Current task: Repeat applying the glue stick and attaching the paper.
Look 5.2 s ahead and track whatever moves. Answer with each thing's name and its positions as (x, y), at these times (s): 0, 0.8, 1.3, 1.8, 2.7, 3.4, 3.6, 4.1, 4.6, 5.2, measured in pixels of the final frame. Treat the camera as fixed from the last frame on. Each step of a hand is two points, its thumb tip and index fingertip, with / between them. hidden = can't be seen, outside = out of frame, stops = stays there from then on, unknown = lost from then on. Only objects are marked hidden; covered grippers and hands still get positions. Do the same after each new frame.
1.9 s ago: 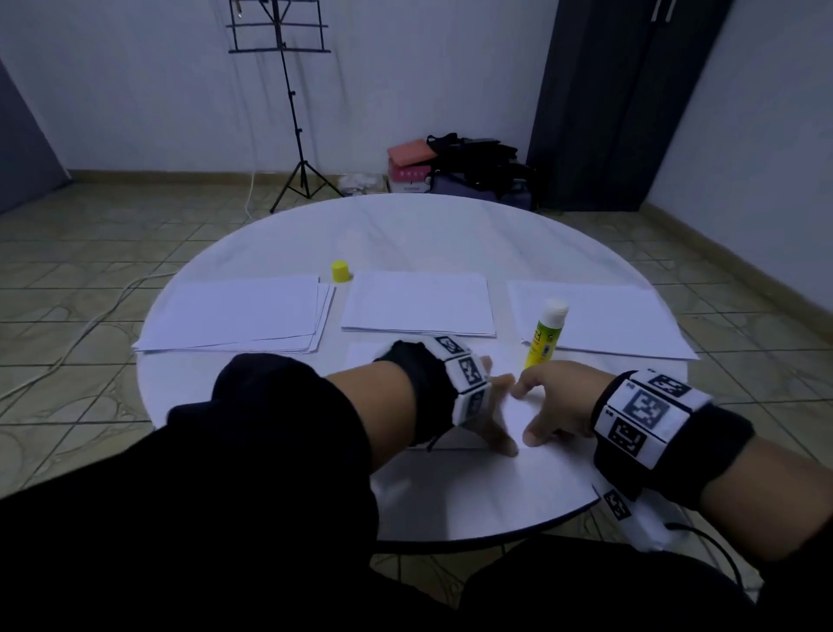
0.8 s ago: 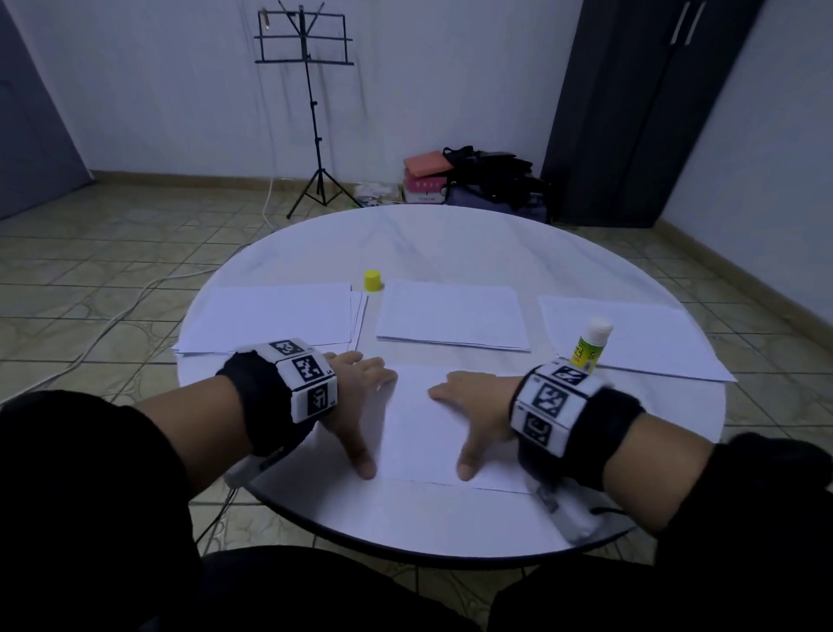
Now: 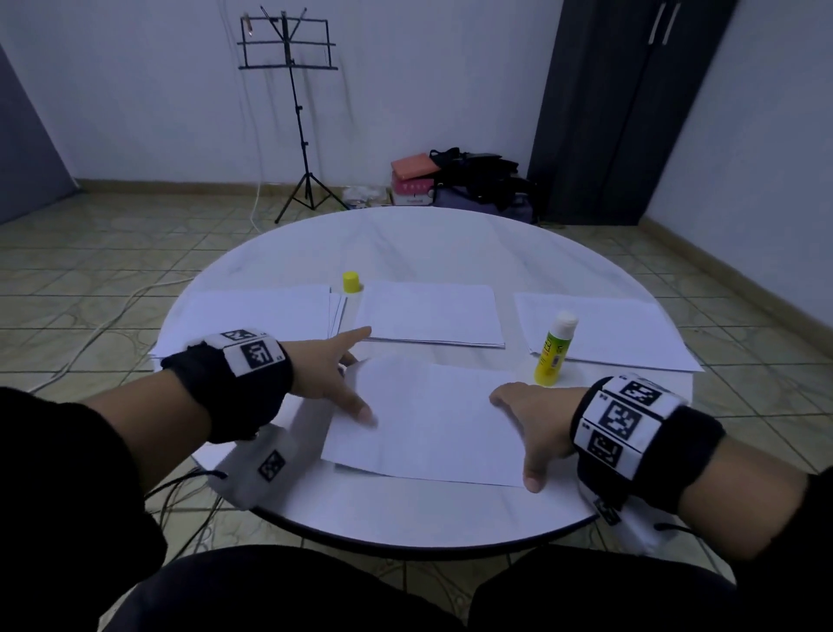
glued white paper sheets: (432, 421) (412, 312) (417, 304) (421, 297) stops
white paper sheet: (605, 330) (605, 330) (605, 330) (605, 330) (605, 330) (604, 319) (599, 320) (592, 321) (587, 307) (599, 299)
left hand: (377, 428)/(366, 330) (362, 312)/(370, 289) unknown
right hand: (528, 482)/(495, 393) (440, 349)/(472, 327) unknown

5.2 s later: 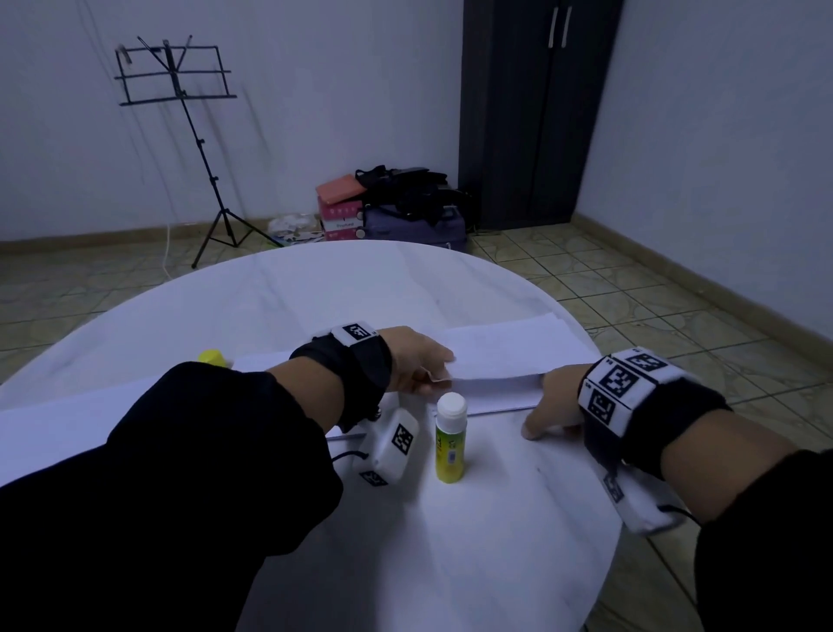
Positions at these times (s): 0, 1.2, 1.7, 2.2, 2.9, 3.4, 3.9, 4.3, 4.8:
yellow glue stick: (450, 438) (417, 447) (174, 487) (264, 466) (102, 560) outside (366, 543) (371, 469) (402, 561)
white paper sheet: (508, 349) (324, 528) (276, 567) (276, 557) (254, 572) (309, 561) (318, 544) stops
left hand: (436, 377)/(452, 363) (191, 619)/(232, 520) outside/(235, 565) outside/(234, 558) outside/(195, 496) outside/(236, 507) outside/(241, 517) outside/(281, 509) outside/(278, 508)
right hand: (522, 432)/(546, 418) (411, 439)/(424, 436) (178, 459)/(227, 440) (262, 450)/(299, 435) (125, 519)/(186, 508) (181, 613)/(243, 570) (356, 516)/(400, 498) (360, 445)/(404, 438) (406, 548)/(424, 520)

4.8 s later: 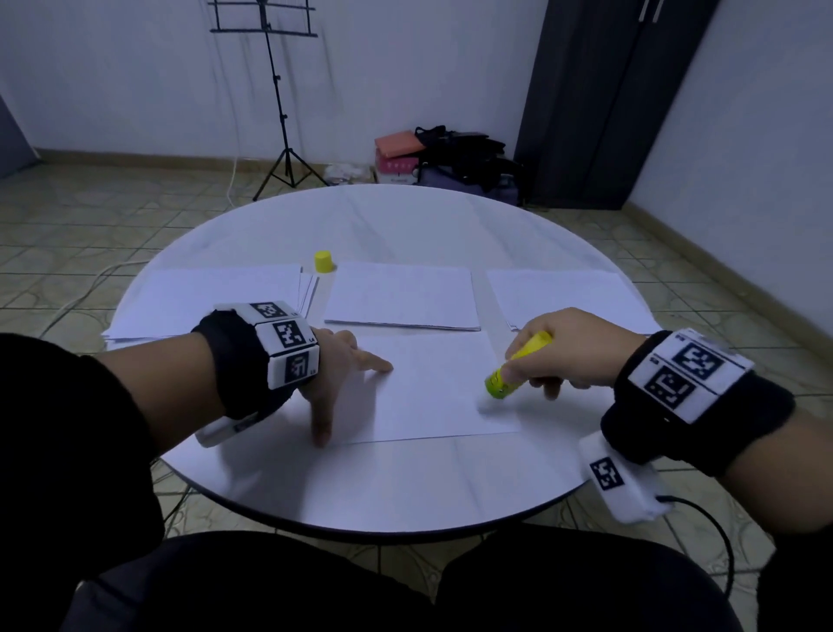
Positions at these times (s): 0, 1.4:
white paper sheet: (419, 386) (382, 402)
left hand: (323, 449)/(387, 363) (193, 324)/(200, 318)
right hand: (502, 379)/(512, 369) (302, 305)/(312, 307)

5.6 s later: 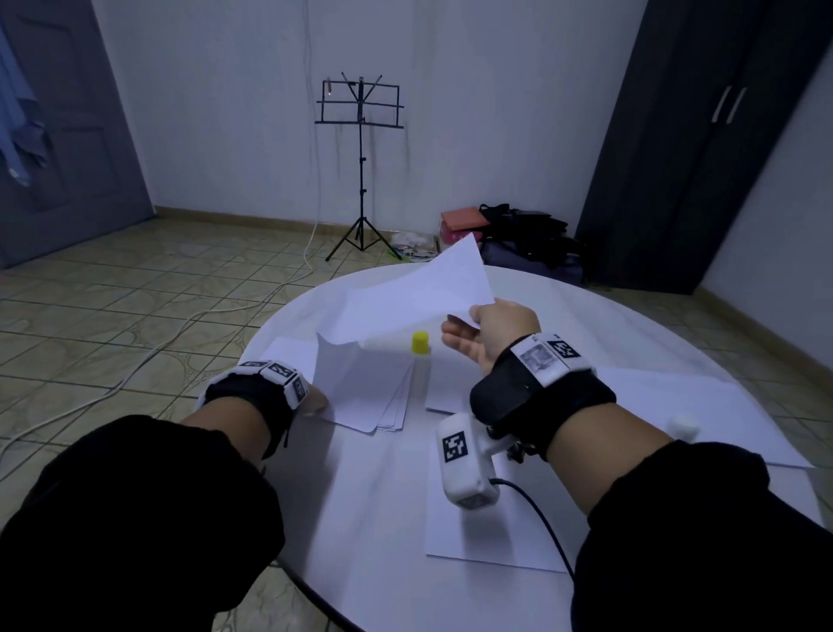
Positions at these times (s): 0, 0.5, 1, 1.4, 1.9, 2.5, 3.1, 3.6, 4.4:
white paper sheet: (414, 297) (480, 290) (514, 395) (546, 485) (534, 499) (533, 499) (535, 505) (545, 521) (501, 512)
left hand: (316, 403)/(294, 406) (335, 395)/(268, 393) (409, 397)/(403, 370) (446, 517)/(459, 503) (441, 528)/(450, 509) (442, 535)/(450, 514) (442, 537)/(450, 483) (584, 574)/(572, 472) (427, 558)/(435, 450)
right hand: (474, 322)/(463, 313) (535, 336)/(527, 327) (587, 423)/(580, 417) (630, 532)/(668, 523) (619, 557)/(650, 555) (621, 559)/(648, 553) (623, 560)/(648, 525) (617, 576)/(587, 505) (465, 566)/(432, 488)

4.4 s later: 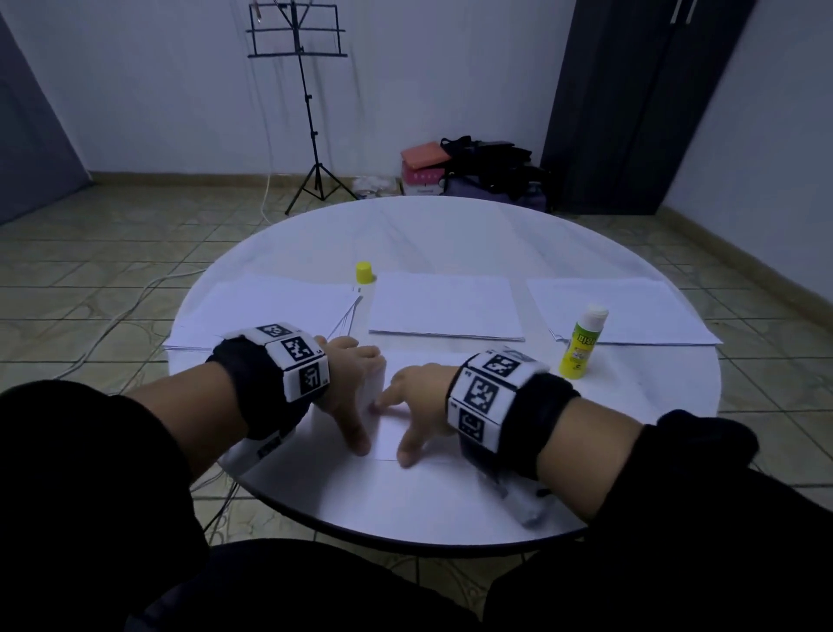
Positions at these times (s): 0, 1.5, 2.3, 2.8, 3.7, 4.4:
white paper sheet: (436, 410) (454, 409) (454, 406) (433, 366) (447, 307) (476, 308)
left hand: (367, 455)/(378, 367) (380, 428)/(385, 363) (380, 417)/(393, 324) (362, 353)/(377, 308) (403, 354)/(389, 280) (478, 363)/(457, 315)
right hand: (399, 455)/(371, 398) (566, 468)/(509, 378) (568, 468)/(514, 384) (500, 390)/(514, 386) (482, 348)/(494, 328) (491, 393)/(520, 390)

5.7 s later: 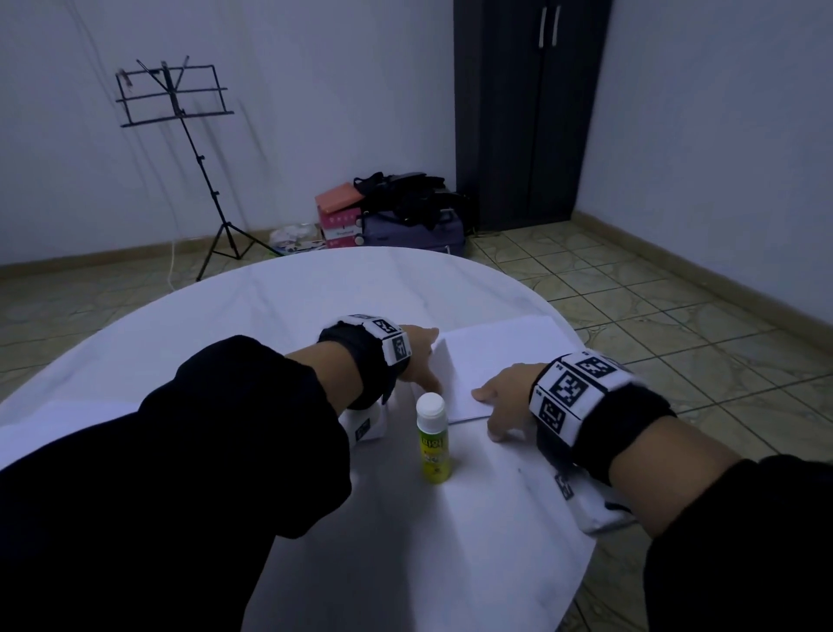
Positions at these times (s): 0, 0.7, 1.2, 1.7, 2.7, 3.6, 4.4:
yellow glue stick: (433, 438) (433, 438) (433, 438) (433, 438) (426, 450) (139, 512) (258, 487)
white paper sheet: (505, 361) (493, 360) (492, 351) (446, 337) (285, 474) (264, 587) (301, 566)
left hand: (445, 389)/(429, 330) (445, 380)/(451, 378) (430, 383)/(442, 369) (369, 359)/(385, 332) (167, 554)/(209, 503) outside/(215, 611) outside/(213, 534)
right hand: (489, 427)/(472, 382) (491, 427)/(483, 383) (503, 391)/(515, 369) unknown

